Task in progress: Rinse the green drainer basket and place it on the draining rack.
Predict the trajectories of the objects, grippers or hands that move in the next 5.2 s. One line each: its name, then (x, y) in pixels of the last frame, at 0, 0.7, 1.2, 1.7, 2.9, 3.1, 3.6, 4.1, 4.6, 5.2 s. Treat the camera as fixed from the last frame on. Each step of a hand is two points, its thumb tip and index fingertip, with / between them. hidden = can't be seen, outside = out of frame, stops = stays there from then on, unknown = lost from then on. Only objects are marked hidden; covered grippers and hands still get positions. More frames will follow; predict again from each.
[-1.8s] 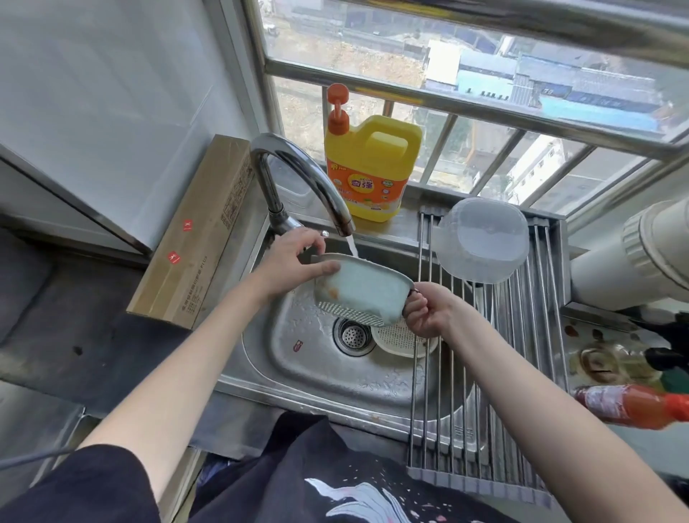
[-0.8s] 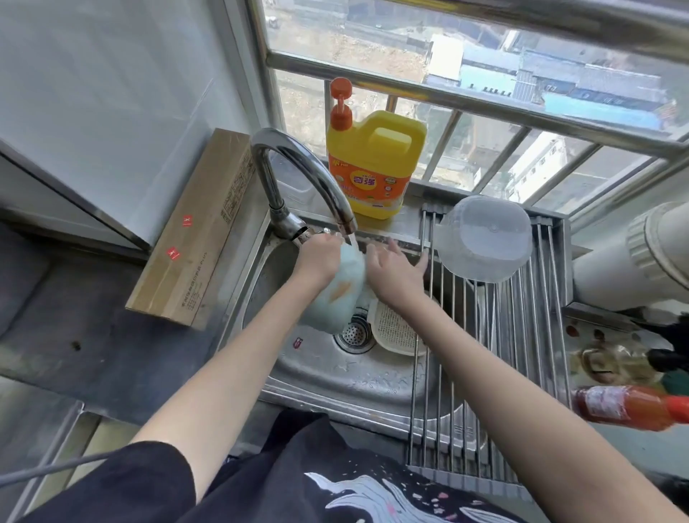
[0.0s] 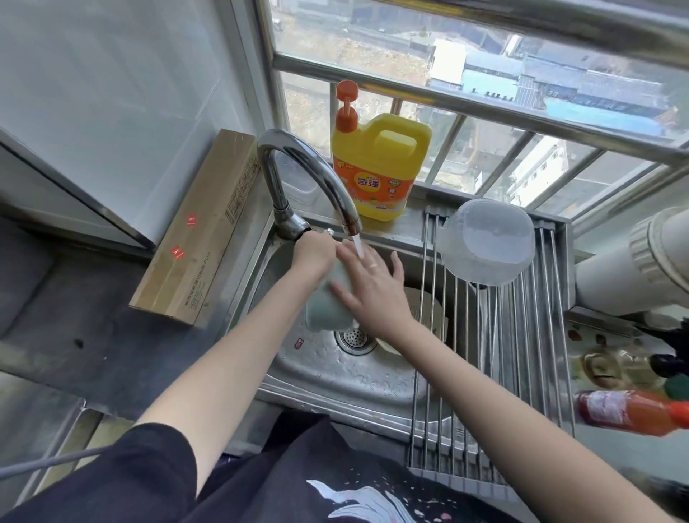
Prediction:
green drainer basket: (328, 298) (343, 294) (343, 284) (335, 296) (337, 279) (344, 283) (350, 299) (345, 292) (343, 279) (345, 286)
left hand: (324, 235)/(327, 242) (328, 233)/(334, 254) (318, 246)/(325, 273) (327, 238)/(337, 256) (327, 246)/(336, 275) (344, 261)/(356, 260) (354, 254)/(338, 289) (341, 261)/(321, 293) (333, 250)/(345, 265) (352, 246)/(312, 285)
right hand: (332, 274)/(337, 243) (355, 253)/(353, 247) (356, 252)/(355, 237) (334, 279)/(339, 258) (338, 274)/(350, 242) (345, 275)/(382, 251) (374, 239)/(368, 237) (372, 260)/(364, 251) (373, 238)/(359, 245) (370, 257)/(364, 259)

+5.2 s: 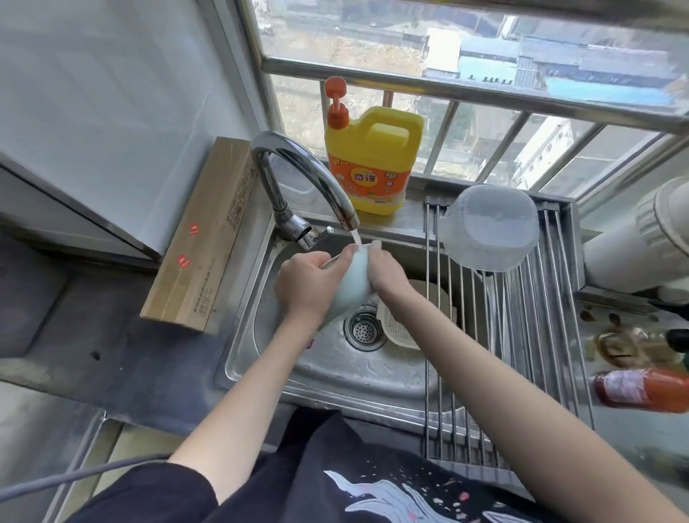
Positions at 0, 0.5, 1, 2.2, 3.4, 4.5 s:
green drainer basket: (349, 283) (342, 262) (344, 277) (353, 278) (355, 275) (369, 273)
left hand: (351, 242)/(315, 283) (291, 224)/(322, 237) (301, 254)/(318, 270) (316, 273)/(342, 271) (357, 323)/(356, 313) (348, 302)/(343, 281)
right hand: (372, 252)/(367, 254) (391, 229)/(364, 238) (379, 231)/(386, 227) (363, 282)/(401, 254) (387, 297)/(387, 260) (397, 324)/(374, 291)

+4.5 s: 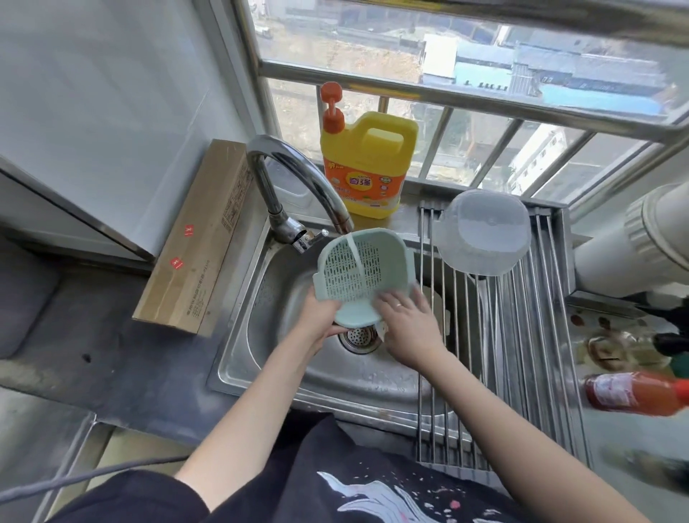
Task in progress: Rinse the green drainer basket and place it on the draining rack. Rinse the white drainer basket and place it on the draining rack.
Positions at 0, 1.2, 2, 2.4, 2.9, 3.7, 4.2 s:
green drainer basket: (364, 276) (406, 320) (379, 347) (438, 329) (474, 301) (479, 310) (479, 310)
white drainer basket: (426, 311) (426, 311) (426, 311) (426, 311) (426, 311) (426, 311) (401, 318)
left hand: (343, 305)/(338, 284) (338, 302)/(351, 306) (335, 320)/(342, 325) (396, 290)/(399, 300) (464, 290)/(451, 283) (377, 323)/(380, 325) (341, 348)/(344, 352)
right hand: (391, 327)/(368, 294) (459, 286)/(454, 330) (431, 337)/(408, 357) (476, 328)/(464, 341) (509, 304)/(503, 305) (388, 309)/(388, 313) (375, 357)/(378, 354)

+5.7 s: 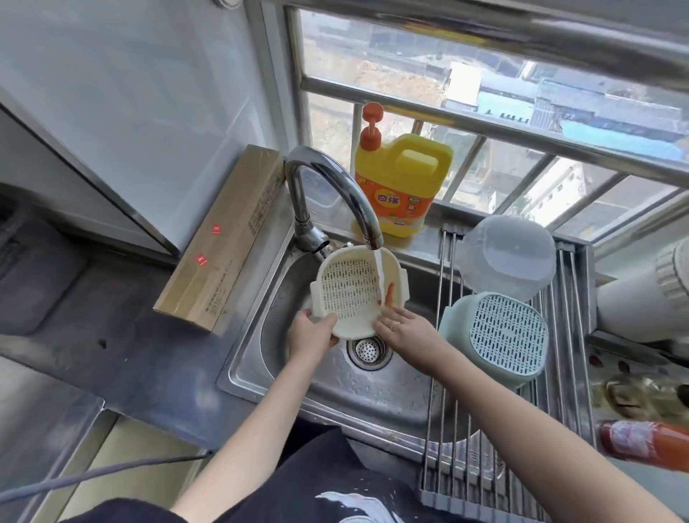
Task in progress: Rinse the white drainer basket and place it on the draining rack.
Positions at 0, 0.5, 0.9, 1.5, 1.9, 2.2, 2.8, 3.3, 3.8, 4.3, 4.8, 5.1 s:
white drainer basket: (358, 290) (357, 294) (369, 286) (366, 299) (357, 304) (365, 306) (383, 327) (407, 317) (402, 315) (389, 312) (397, 311) (385, 321)
left hand: (333, 318)/(320, 313) (348, 340)/(346, 325) (354, 320)/(345, 312) (349, 328)/(326, 308) (337, 340)/(339, 329) (353, 348)/(363, 347) (387, 282)/(392, 281) (373, 318)/(386, 305) (349, 324)/(376, 297) (357, 356)/(392, 328) (339, 313)/(354, 281) (366, 314)/(352, 310)
right hand: (396, 336)/(385, 325) (366, 341)/(376, 289) (375, 353)/(357, 309) (393, 337)/(369, 302) (410, 304)/(426, 299) (395, 298)/(405, 288) (401, 292)/(393, 271) (427, 286)/(412, 266) (412, 280)/(391, 265) (406, 281)/(385, 260) (425, 280)/(412, 261) (415, 291)/(409, 279)

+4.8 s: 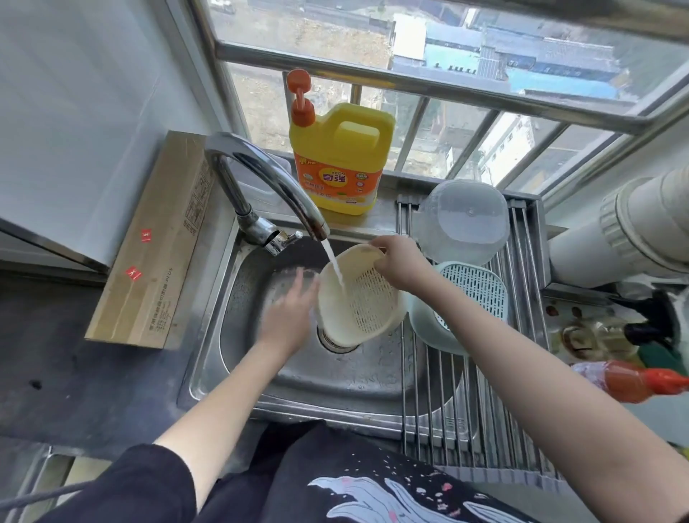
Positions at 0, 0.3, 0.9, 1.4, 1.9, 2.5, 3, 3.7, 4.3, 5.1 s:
white drainer basket: (361, 294) (350, 306) (333, 292) (343, 282) (340, 283) (349, 278) (338, 285) (347, 298) (351, 297) (353, 279)
left hand: (300, 306)/(312, 270) (329, 302)/(315, 300) (305, 252)/(300, 259) (321, 267)/(325, 247) (314, 270)/(315, 258) (311, 262)/(311, 251) (293, 264)/(292, 273) (309, 270)/(296, 261) (354, 263)/(351, 272) (381, 289)/(363, 264)
right hand: (384, 260)/(369, 240) (375, 272)/(368, 259) (365, 282)/(343, 266) (358, 315)/(348, 274) (349, 328)/(331, 287) (330, 338)/(328, 301) (373, 326)/(353, 318) (382, 299)/(384, 297) (386, 295)/(383, 277) (389, 284)/(387, 259)

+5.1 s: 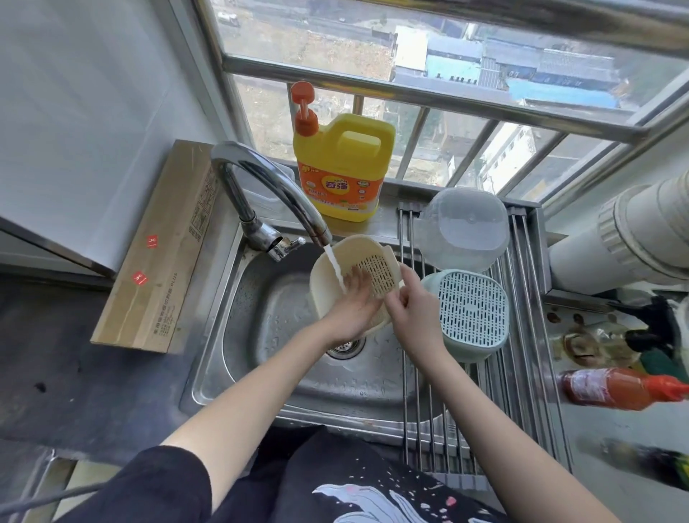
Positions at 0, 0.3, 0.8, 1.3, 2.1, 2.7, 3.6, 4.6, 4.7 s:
white drainer basket: (354, 285) (362, 291) (349, 287) (358, 269) (350, 278) (358, 261) (358, 298) (354, 306) (351, 309)
left hand: (382, 295)/(364, 270) (356, 312)/(350, 317) (309, 279)/(300, 302) (307, 255)/(301, 278) (302, 268)/(298, 300) (310, 249)/(309, 283) (311, 281)/(312, 295) (370, 238)/(362, 253) (353, 239)/(351, 263)
right hand: (389, 289)/(388, 265) (401, 294)/(408, 256) (389, 290)/(402, 254) (335, 284)/(328, 281) (351, 293)/(341, 247) (330, 323)/(324, 295) (345, 334)/(340, 327) (376, 279)/(365, 278) (373, 280)/(361, 280)

